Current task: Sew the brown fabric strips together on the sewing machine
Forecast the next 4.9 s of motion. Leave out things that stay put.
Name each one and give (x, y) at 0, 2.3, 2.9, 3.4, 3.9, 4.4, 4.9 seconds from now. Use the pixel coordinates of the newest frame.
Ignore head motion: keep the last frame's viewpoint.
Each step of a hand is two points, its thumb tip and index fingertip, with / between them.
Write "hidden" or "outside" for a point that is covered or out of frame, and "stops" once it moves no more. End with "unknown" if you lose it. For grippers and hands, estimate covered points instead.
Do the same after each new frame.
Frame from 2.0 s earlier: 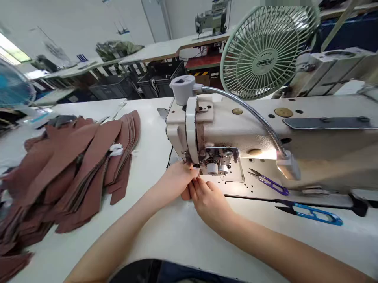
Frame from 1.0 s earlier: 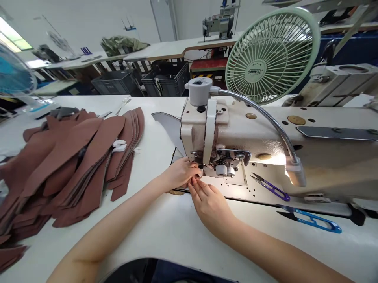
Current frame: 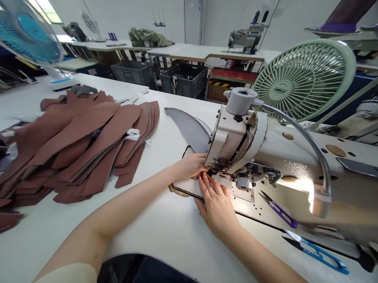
wide brown fabric strip: (112, 132) (103, 149) (162, 213) (164, 228) (178, 226) (180, 235) (180, 233)
narrow grey fabric strip: hidden hidden hidden (142, 158) (161, 159) (136, 202) (142, 200)
right hand: (198, 196)/(198, 177) (115, 153)/(106, 146) (177, 221)/(156, 214) (187, 212)/(173, 200) (198, 215)/(185, 202) (195, 222)/(187, 212) (195, 220)/(189, 211)

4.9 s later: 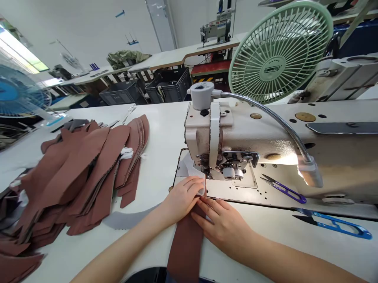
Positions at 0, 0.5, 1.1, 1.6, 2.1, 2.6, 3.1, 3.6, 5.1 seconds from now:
wide brown fabric strip: (188, 237) (187, 238) (187, 233) (186, 232) (182, 238) (181, 244) (180, 248) (181, 239) (182, 220)
narrow grey fabric strip: (145, 215) (146, 214) (147, 209) (147, 209) (149, 208) (156, 214) (184, 203) (190, 196) (202, 183)
left hand: (195, 193)/(204, 192) (195, 194)/(203, 193) (201, 188)/(206, 189) (201, 184)/(206, 186) (200, 184)/(206, 188) (195, 197)/(207, 186) (195, 210)/(211, 196) (199, 195)/(209, 186) (196, 204)/(206, 200)
right hand: (201, 221)/(193, 213) (200, 220)/(193, 212) (202, 214)/(196, 203) (204, 213)/(195, 201) (197, 233)/(191, 214) (200, 223)/(194, 208) (199, 223)/(195, 214) (200, 222)/(195, 210) (191, 227)/(188, 214)

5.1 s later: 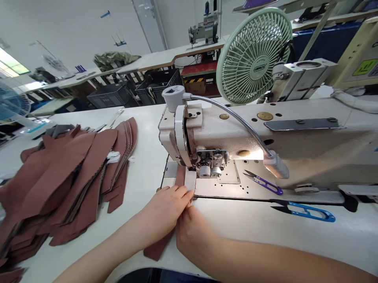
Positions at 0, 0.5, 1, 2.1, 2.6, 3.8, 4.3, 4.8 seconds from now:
wide brown fabric strip: (168, 220) (168, 210) (173, 200) (184, 184) (185, 178) (171, 138) stops
narrow grey fabric strip: (189, 182) (190, 177) (190, 176) (190, 172) (190, 172) (169, 125) (170, 126) (170, 128)
left hand: (182, 204)/(192, 199) (183, 187)/(188, 188) (184, 189)/(187, 190) (185, 184)/(186, 188) (183, 182)/(187, 187) (189, 172)/(193, 177) (189, 168)/(188, 173) (187, 170)/(187, 177)
right hand: (179, 227)/(176, 214) (178, 220)/(175, 211) (178, 219)/(174, 211) (192, 209)/(185, 197) (191, 207)/(184, 196) (185, 199)/(183, 184) (186, 197)/(180, 182) (186, 198)/(180, 183)

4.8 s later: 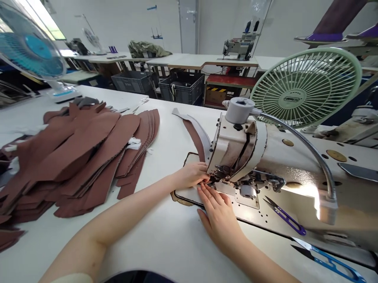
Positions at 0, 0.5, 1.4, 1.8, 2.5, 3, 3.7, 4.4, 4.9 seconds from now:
wide brown fabric strip: (197, 141) (187, 166) (164, 224) (167, 224) (164, 252) (172, 245) (192, 256) (193, 255) (196, 254)
narrow grey fabric strip: (200, 131) (189, 168) (158, 274) outside (177, 261) (187, 255) (213, 268) (213, 268) (216, 265)
curved brown panel with grey back: hidden outside outside outside (166, 194) (129, 168) (178, 174) (180, 173) (184, 172)
right hand: (201, 206)/(196, 189) (204, 210)/(192, 197) (186, 187)/(176, 189) (185, 190)/(177, 185) (186, 227)/(177, 200) (192, 224)/(178, 206) (207, 237)/(191, 222) (206, 237)/(192, 223) (209, 235)/(197, 218)

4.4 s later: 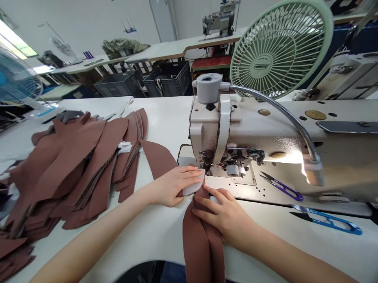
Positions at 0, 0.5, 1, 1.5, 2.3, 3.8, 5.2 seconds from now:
wide brown fabric strip: (196, 240) (199, 238) (199, 235) (197, 238) (192, 233) (184, 234) (179, 236)
narrow grey fabric strip: (216, 248) (219, 245) (217, 242) (216, 246) (208, 239) (193, 251) (187, 255)
curved brown panel with grey back: (167, 167) (173, 165) (174, 164) (174, 165) (174, 166) (180, 176) (181, 183)
left hand: (183, 195)/(203, 182) (188, 192)/(208, 180) (191, 189)/(208, 179) (191, 189)/(208, 184) (197, 179)/(199, 182) (200, 178)/(202, 182) (203, 181)/(204, 187)
right hand: (207, 222)/(193, 211) (211, 219)/(197, 206) (212, 213)/(197, 202) (209, 223)/(196, 205) (205, 207)/(194, 188) (199, 219)/(197, 201) (201, 213)/(201, 210)

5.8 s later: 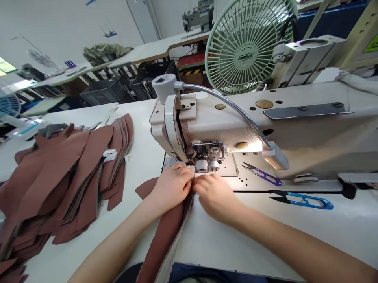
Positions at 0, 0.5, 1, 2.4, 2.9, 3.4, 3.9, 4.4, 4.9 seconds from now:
wide brown fabric strip: (165, 232) (166, 234) hidden (151, 225) (151, 223) (151, 223) (159, 201) stops
narrow grey fabric strip: (173, 248) (175, 253) hidden (159, 236) (159, 235) (158, 235) (167, 212) stops
curved brown panel with grey back: (162, 182) (165, 175) hidden (160, 162) (160, 161) (160, 161) (152, 176) stops
purple thread snips: (263, 175) (263, 175) (263, 175) (263, 175) (263, 175) (263, 175) (263, 175) outside outside
metal bobbin case: hidden hidden hidden hidden hidden hidden (241, 229) outside outside
left hand: (188, 180)/(188, 186) (184, 182)/(182, 191) unknown
right hand: (202, 190)/(198, 192) (229, 162)/(217, 163) (223, 160)/(220, 157) unknown

